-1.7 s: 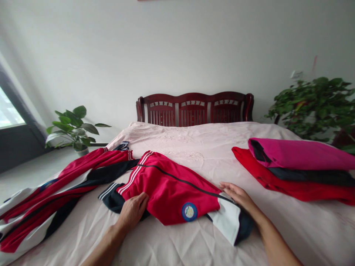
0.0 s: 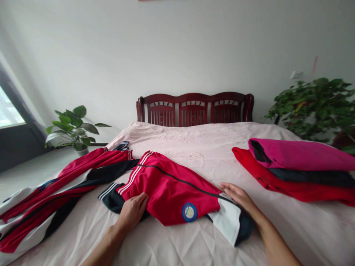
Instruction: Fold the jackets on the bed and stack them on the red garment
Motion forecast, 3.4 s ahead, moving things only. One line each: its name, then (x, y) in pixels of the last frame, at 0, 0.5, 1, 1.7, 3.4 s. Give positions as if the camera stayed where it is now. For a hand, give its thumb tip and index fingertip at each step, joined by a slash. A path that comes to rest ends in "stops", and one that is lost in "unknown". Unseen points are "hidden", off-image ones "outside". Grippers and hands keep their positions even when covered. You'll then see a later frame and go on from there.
red, navy and white track jacket: (175, 192) (175, 192) (175, 193) (174, 187) (189, 192)
red, navy and white track jacket: (61, 192) (61, 192) (61, 192) (61, 192) (96, 169)
left hand: (148, 198)/(148, 204) (148, 198)/(148, 204) (148, 198)/(148, 204) (153, 199)/(153, 207) (118, 147)/(117, 142)
right hand: (224, 188)/(220, 185) (225, 188)/(220, 185) (222, 189)/(217, 184) (222, 176)/(213, 170) (188, 207)/(185, 209)

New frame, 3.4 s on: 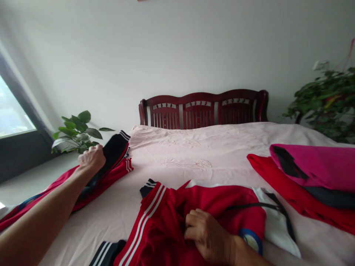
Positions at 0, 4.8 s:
red, navy and white track jacket: (194, 218) (183, 223)
red, navy and white track jacket: (83, 185) (95, 180)
left hand: (111, 157)/(110, 151) (132, 185)/(136, 184)
right hand: (194, 240)/(189, 243) (228, 192)/(227, 195)

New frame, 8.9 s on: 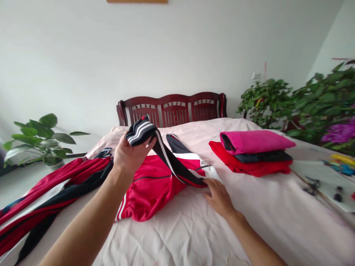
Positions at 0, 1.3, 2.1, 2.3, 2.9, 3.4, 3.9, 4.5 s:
red, navy and white track jacket: (158, 183) (163, 186) (164, 188) (163, 187) (157, 188) (165, 188) (165, 185) (164, 181)
left hand: (129, 131)/(142, 128) (107, 213)/(119, 211) (131, 226)/(138, 221) (131, 224)/(138, 221) (131, 223)/(138, 220) (123, 182)/(124, 186) (132, 164)/(128, 167) (143, 174)/(141, 167)
right hand: (208, 191)/(203, 181) (224, 187)/(216, 185) (215, 184)/(211, 180) (198, 182)/(197, 175) (186, 189)/(175, 189) (198, 155)/(195, 154) (191, 154)/(194, 153) (182, 164)/(182, 156)

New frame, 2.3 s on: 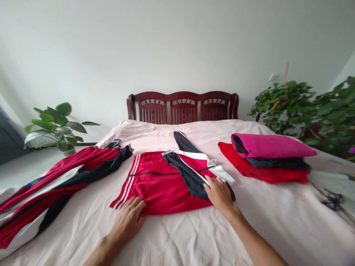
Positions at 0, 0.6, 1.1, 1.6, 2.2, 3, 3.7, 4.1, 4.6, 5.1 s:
left hand: (139, 215)/(145, 212) (139, 214)/(145, 212) (132, 174)/(133, 178) (140, 157)/(136, 160) (151, 168)/(149, 161) (140, 198)/(142, 185) (148, 210)/(155, 213) (146, 203)/(147, 206) (144, 205)/(141, 208) (128, 209)/(133, 204)
right hand: (206, 182)/(205, 175) (195, 187)/(184, 186) (207, 154)/(204, 154) (199, 153)/(202, 152) (190, 162)/(189, 155) (187, 185)/(178, 178) (218, 191)/(209, 189) (231, 183)/(229, 180) (231, 186)/(230, 188) (235, 188)/(227, 182)

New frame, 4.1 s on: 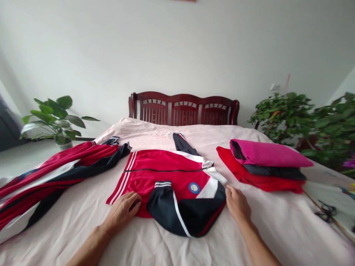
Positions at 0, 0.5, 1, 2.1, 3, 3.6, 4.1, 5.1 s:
red, navy and white track jacket: (169, 183) (170, 184) (171, 183) (171, 183) (173, 180) (173, 176) (171, 174) (174, 171)
left hand: (141, 202)/(141, 205) (138, 205)/(135, 207) (122, 207)/(128, 202) (122, 203)/(125, 199) (125, 176)/(123, 178) (127, 167)/(124, 169) (129, 168)/(129, 165) (137, 175)/(143, 172)
right hand: (227, 188)/(226, 185) (227, 191)/(226, 193) (231, 193)/(224, 187) (170, 229)/(153, 222) (225, 197)/(214, 196) (221, 183)/(213, 177) (215, 179)/(209, 171) (215, 179)/(208, 172)

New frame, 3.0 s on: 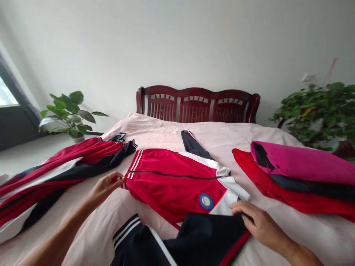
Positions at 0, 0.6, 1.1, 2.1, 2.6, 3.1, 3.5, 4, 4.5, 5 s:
red, navy and white track jacket: (180, 188) (180, 183) (178, 180) (181, 177) (181, 175) (180, 175) (180, 176) (179, 174) (179, 174) (179, 180)
left hand: (125, 180)/(124, 181) (129, 168)/(127, 170) (132, 169)/(132, 166) (139, 181)/(145, 178) (129, 176)/(135, 174) (124, 178)/(129, 175) (127, 183)/(129, 177) (131, 184)/(137, 182) (132, 187)/(137, 182) (128, 200)/(133, 193)
right hand: (246, 216)/(231, 213) (241, 197)/(229, 188) (231, 189)/(224, 179) (232, 190)/(222, 181) (236, 194)/(227, 183) (239, 200)/(233, 192) (242, 200)/(232, 193) (234, 193)/(226, 194) (235, 198)/(221, 192) (243, 192)/(232, 190)

